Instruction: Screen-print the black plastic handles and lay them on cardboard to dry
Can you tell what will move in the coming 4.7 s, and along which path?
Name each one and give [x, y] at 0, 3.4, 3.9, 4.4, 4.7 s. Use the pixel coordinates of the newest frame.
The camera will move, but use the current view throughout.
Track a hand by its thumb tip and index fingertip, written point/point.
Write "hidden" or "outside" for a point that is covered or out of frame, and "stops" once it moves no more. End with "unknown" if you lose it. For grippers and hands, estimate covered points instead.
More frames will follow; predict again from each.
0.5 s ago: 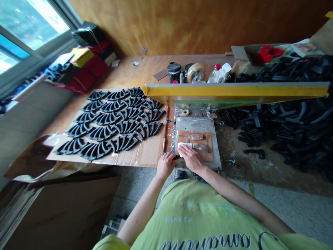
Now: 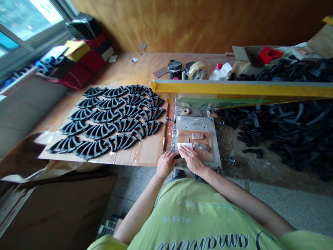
right hand: [185, 156]/[177, 150] [223, 111]/[220, 108] [239, 131]/[237, 132] [226, 98]/[222, 95] [225, 104]/[219, 99]

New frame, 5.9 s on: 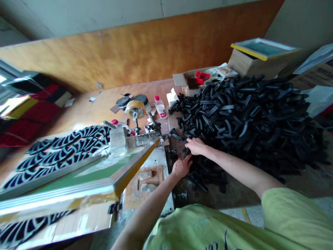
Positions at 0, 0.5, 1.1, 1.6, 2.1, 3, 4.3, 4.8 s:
screen printing frame with green mesh: [86, 174] [86, 174] [86, 174] [86, 174] [114, 206] [135, 188] [42, 197] [42, 197]
ink squeegee: [118, 140] [118, 140] [118, 140] [118, 140] [118, 140] [132, 189] hidden hidden
black plastic handle: hidden [195, 156] [135, 184] [133, 190] hidden hidden [131, 189] [109, 204]
left hand: [190, 162]/[191, 155] [179, 183]/[181, 177] [110, 206]/[119, 201] [69, 193]/[84, 178] [73, 203]/[95, 192] [116, 196]/[122, 186] [113, 205]/[128, 203] unknown
right hand: [191, 151]/[188, 150] [194, 157]/[193, 150] [140, 183]/[139, 179] [136, 193]/[132, 183] unknown

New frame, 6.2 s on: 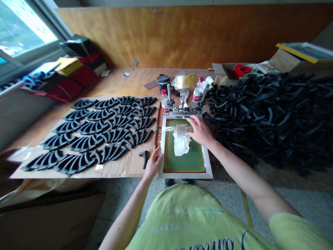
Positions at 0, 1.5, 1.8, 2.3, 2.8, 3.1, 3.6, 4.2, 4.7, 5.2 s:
screen printing frame with green mesh: hidden [199, 101] [200, 101] [200, 101] [200, 101] [201, 104] [185, 146] [185, 145] [186, 147] [202, 105]
ink squeegee: [181, 131] hidden hidden hidden hidden hidden [182, 131] [183, 144] [183, 126] hidden
black plastic handle: hidden [185, 147] [183, 142] [161, 151] [138, 161] stops
black plastic handle: hidden hidden hidden [209, 136] [186, 147] [185, 147] hidden hidden hidden [185, 146]
right hand: [190, 132]/[188, 122] [192, 142]/[196, 142] [185, 148]/[187, 149] [210, 140]/[211, 136] [191, 147]/[185, 145] [192, 148]/[186, 145] [185, 133]/[184, 125] [188, 148]/[184, 149] [188, 123]/[188, 112] [189, 146]/[192, 146]

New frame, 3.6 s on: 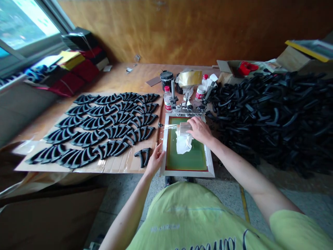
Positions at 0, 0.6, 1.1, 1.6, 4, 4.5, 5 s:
screen printing frame with green mesh: [187, 144] [187, 143] [188, 145] [206, 103] hidden [187, 144] [204, 118]
ink squeegee: [185, 128] [186, 142] [186, 123] hidden [189, 151] [187, 139] [189, 102]
black plastic handle: hidden hidden hidden [188, 144] [136, 160] stops
left hand: [166, 152]/[162, 144] [166, 152]/[164, 147] [161, 145]/[162, 141] [152, 112]/[160, 113] unknown
right hand: [188, 131]/[187, 123] [191, 147]/[187, 147] [192, 121]/[192, 110] [191, 144]/[194, 145] [192, 151]/[190, 153] [188, 144]/[183, 140] [200, 136]/[203, 138]

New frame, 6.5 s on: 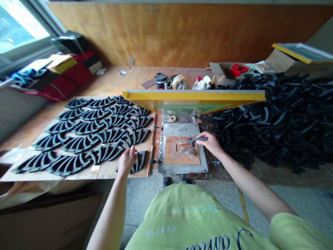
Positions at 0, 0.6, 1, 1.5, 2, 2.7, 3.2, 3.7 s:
screen printing frame with green mesh: [193, 100] [186, 144] [183, 145] [183, 145] [183, 146] [209, 101] stops
ink squeegee: [181, 104] [181, 104] [177, 135] [179, 146] [181, 127] hidden hidden hidden
black plastic handle: [198, 140] hidden hidden hidden hidden [181, 146] [122, 168] [119, 167]
black plastic handle: hidden hidden hidden hidden hidden hidden [220, 132] [228, 129]
left hand: [133, 147]/[137, 152] [147, 142]/[155, 142] [161, 156]/[158, 150] [160, 155]/[159, 152] [157, 150]/[156, 145] [171, 145]/[174, 146] [131, 165]/[134, 169] [124, 164]/[123, 173]
right hand: [198, 141]/[197, 137] [205, 135]/[202, 135] [181, 138]/[180, 137] [184, 149]/[181, 150] [182, 127]/[181, 117] [185, 146]/[186, 147] [218, 135]/[218, 133] [228, 133]/[229, 127]

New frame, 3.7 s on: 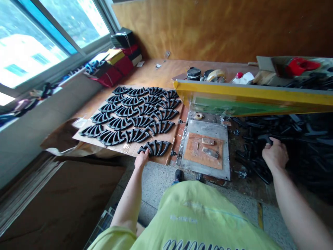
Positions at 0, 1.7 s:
black plastic handle: [266, 140] [205, 146]
left hand: [148, 148]/[146, 156] [111, 168]/[107, 167]
right hand: [265, 144]/[267, 138] [172, 131]/[176, 130]

